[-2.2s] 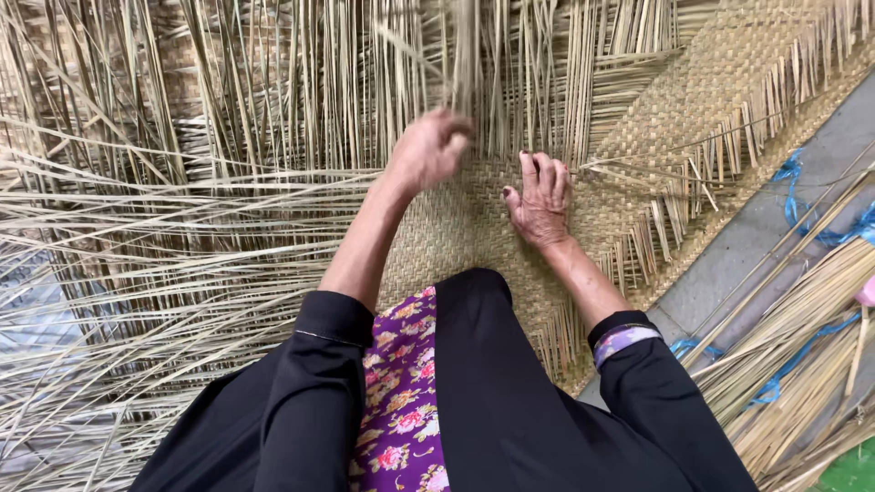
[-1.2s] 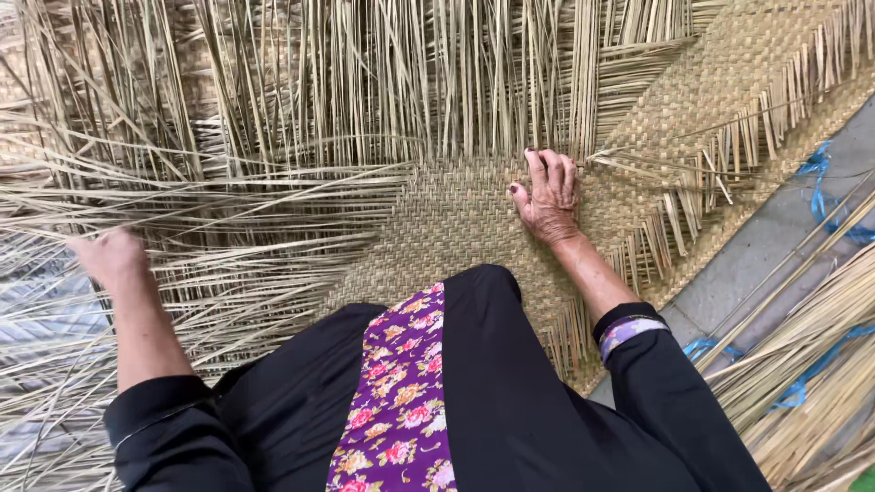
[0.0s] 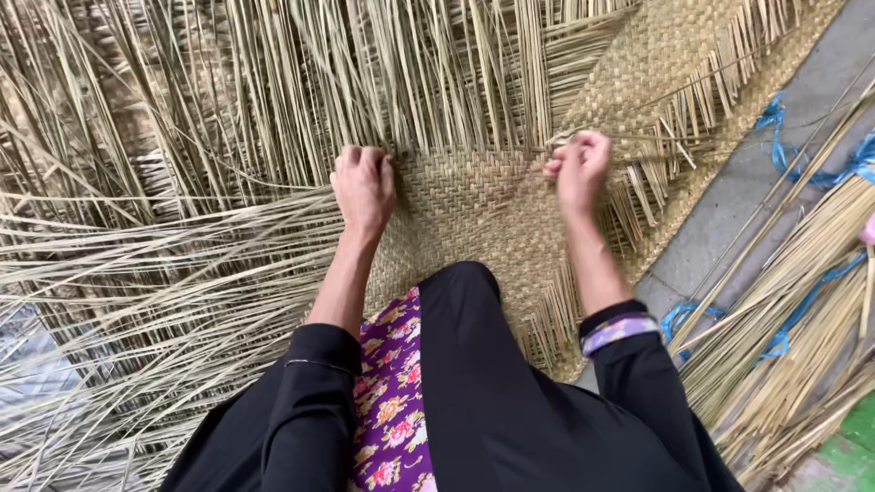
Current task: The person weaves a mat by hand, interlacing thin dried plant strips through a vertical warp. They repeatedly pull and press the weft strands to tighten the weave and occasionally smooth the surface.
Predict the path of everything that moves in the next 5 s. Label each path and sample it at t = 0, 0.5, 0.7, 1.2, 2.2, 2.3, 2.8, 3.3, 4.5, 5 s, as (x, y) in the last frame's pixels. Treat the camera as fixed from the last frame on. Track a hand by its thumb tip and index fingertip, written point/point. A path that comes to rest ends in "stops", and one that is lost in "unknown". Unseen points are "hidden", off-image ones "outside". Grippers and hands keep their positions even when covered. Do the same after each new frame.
bunch of dried warp strips: (358, 82) (363, 72) (356, 76) (389, 68) (377, 69) (376, 68) (386, 70) (406, 69) (386, 67) (409, 66)
bunch of dried warp strips: (517, 77) (517, 77) (517, 77) (517, 77) (557, 47) (558, 47) (542, 58) (531, 58) (487, 56) (521, 50)
left hand: (389, 166)/(384, 164) (390, 159)/(388, 158) (398, 154)/(386, 164) (394, 155)/(393, 154) (401, 155)/(405, 149) (400, 152)/(405, 151) (408, 146)/(407, 152) (408, 157)/(408, 151) (406, 138)/(409, 135) (422, 143)/(411, 153)
right hand: (571, 142)/(572, 139) (562, 136)/(566, 146) (557, 131)/(559, 136) (517, 169)/(518, 164) (553, 127)/(548, 129) (551, 133)/(548, 136) (550, 142)/(546, 142) (535, 134)/(534, 133) (513, 131)/(516, 132) (524, 131)/(521, 129)

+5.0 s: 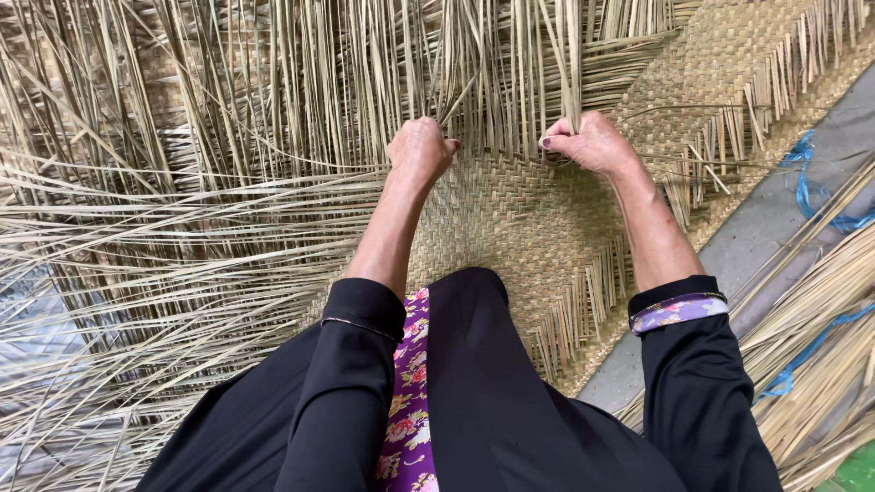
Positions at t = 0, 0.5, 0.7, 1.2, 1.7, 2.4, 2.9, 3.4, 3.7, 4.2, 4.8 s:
bunch of dried warp strips: (448, 66) (465, 62) (471, 63) (458, 63) (462, 65) (483, 63) (481, 63) (491, 65) (493, 68) (509, 60) (518, 60)
bunch of dried warp strips: (569, 61) (547, 58) (535, 58) (552, 62) (525, 64) (539, 61) (528, 57) (541, 63) (516, 64) (530, 55) (548, 32)
left hand: (450, 144)/(438, 152) (457, 147)/(455, 153) (458, 150)/(453, 153) (447, 141)/(447, 139) (457, 141)/(459, 145) (480, 143)/(475, 148) (482, 138)/(470, 143) (487, 156)/(485, 153) (492, 153)/(484, 154) (503, 139)/(495, 136) (506, 130)/(509, 138)
right hand: (554, 143)/(551, 140) (545, 141)/(545, 142) (550, 141)/(539, 143) (545, 148)/(548, 144) (540, 134)/(539, 149) (531, 145)/(526, 136) (523, 134)/(530, 140) (535, 148)/(532, 138) (517, 136)/(522, 150) (524, 134)/(522, 126) (549, 50)/(554, 43)

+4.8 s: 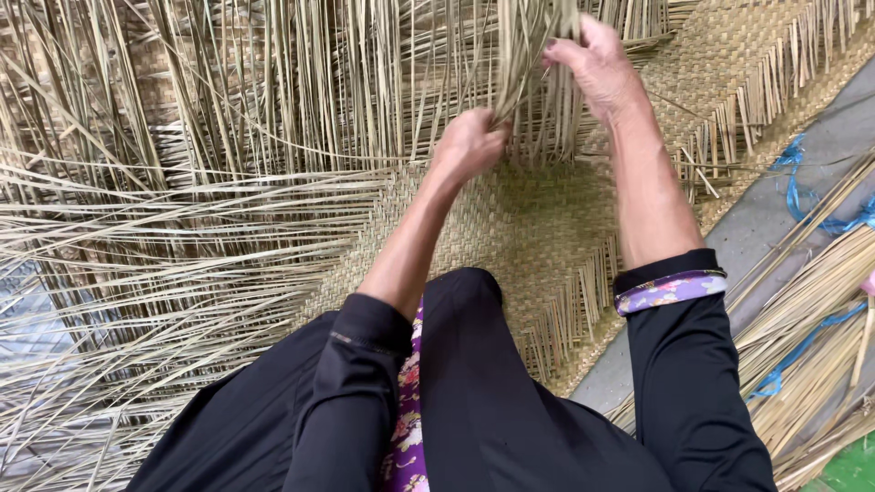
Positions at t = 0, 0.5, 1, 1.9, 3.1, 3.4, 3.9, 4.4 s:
bunch of dried warp strips: (517, 61) (459, 70) (438, 68) (419, 74) (419, 74) (424, 62) (403, 57) (430, 59)
bunch of dried warp strips: (547, 34) (529, 79) (529, 79) (529, 79) (529, 79) (529, 79) (529, 79) (578, 69)
left hand: (503, 131)/(507, 140) (449, 140)/(423, 127) (406, 136)/(395, 127) unknown
right hand: (547, 52)/(552, 45) (522, 183)/(534, 148) (519, 184)/(531, 147) (515, 183)/(508, 156) (578, 181)/(585, 173) (603, 155)/(598, 166) (519, 183)/(528, 189) (565, 140)/(567, 134)

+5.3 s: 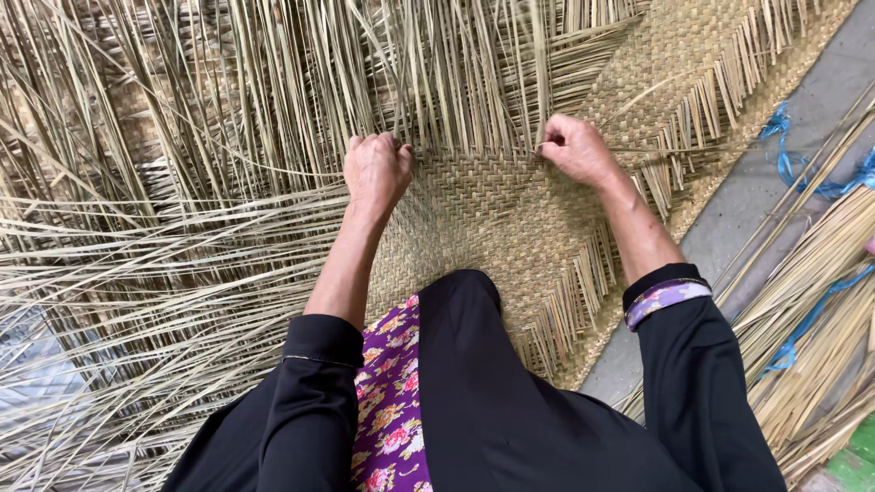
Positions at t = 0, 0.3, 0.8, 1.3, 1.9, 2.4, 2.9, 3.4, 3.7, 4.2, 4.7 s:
bunch of dried warp strips: (383, 75) (361, 74) (363, 75) (430, 72) (415, 69) (440, 72) (433, 74) (447, 69) (442, 67) (447, 67) (454, 67)
bunch of dried warp strips: (541, 66) (543, 63) (541, 66) (542, 66) (530, 59) (504, 67) (507, 60) (491, 61) (489, 59) (496, 57) (497, 61)
left hand: (407, 153)/(396, 159) (404, 151)/(403, 153) (410, 153)/(408, 155) (403, 156)/(414, 153) (418, 147)/(416, 156) (427, 156)/(427, 148) (424, 152)/(427, 149) (439, 152)/(442, 149) (448, 146)/(442, 149) (457, 154)/(456, 147) (469, 148)/(453, 147)
right hand: (546, 145)/(548, 142) (550, 134)/(548, 129) (542, 145)/(541, 143) (547, 145)/(548, 146) (515, 139)/(530, 143) (522, 137)/(526, 148) (516, 134)/(521, 137) (504, 138)/(504, 142) (495, 133)/(501, 136) (497, 130)/(499, 131) (501, 151)/(495, 143)

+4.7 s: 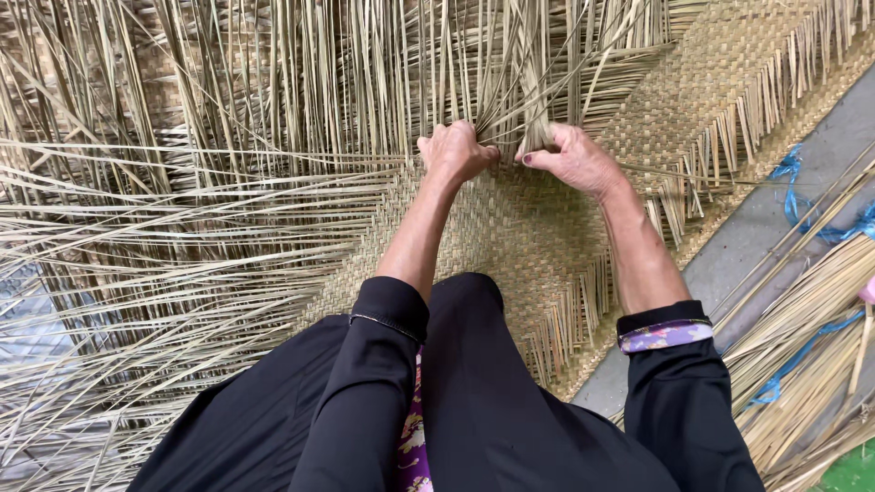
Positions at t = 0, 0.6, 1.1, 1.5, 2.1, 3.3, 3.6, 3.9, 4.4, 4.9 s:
bunch of dried warp strips: (498, 68) (497, 63) (514, 62) (545, 51) (472, 66) (469, 73) (469, 73) (469, 73) (465, 59) (462, 51)
bunch of dried warp strips: (533, 68) (531, 60) (571, 60) (559, 30) (550, 84) (550, 84) (550, 84) (550, 84) (550, 84) (565, 81)
left hand: (493, 151)/(477, 149) (496, 149)/(483, 144) (496, 142)/(491, 145) (530, 103)/(536, 101) (436, 151)/(434, 134) (253, 154)/(187, 147) (407, 158)/(420, 135) (401, 158)/(412, 128) (416, 155)/(418, 151) (420, 144)/(416, 146)
right hand: (528, 158)/(524, 150) (509, 144)/(513, 136) (530, 108)/(525, 107) (557, 45)/(550, 53) (594, 47)/(606, 34) (604, 165)/(603, 175) (602, 170)/(600, 179) (604, 173)/(601, 184) (529, 195)/(538, 204) (595, 143)/(589, 144)

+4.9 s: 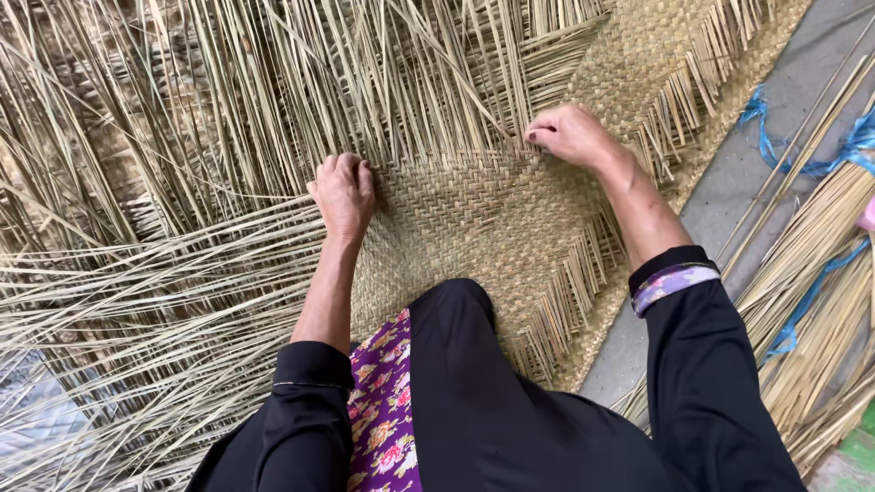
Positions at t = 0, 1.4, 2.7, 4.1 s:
bunch of dried warp strips: (349, 85) (348, 88) (367, 97) (362, 85)
bunch of dried warp strips: (499, 75) (479, 71) (503, 64) (473, 66)
right hand: (540, 130)/(535, 132) (516, 130)/(514, 136) (510, 145)/(509, 143) (507, 144)/(504, 141)

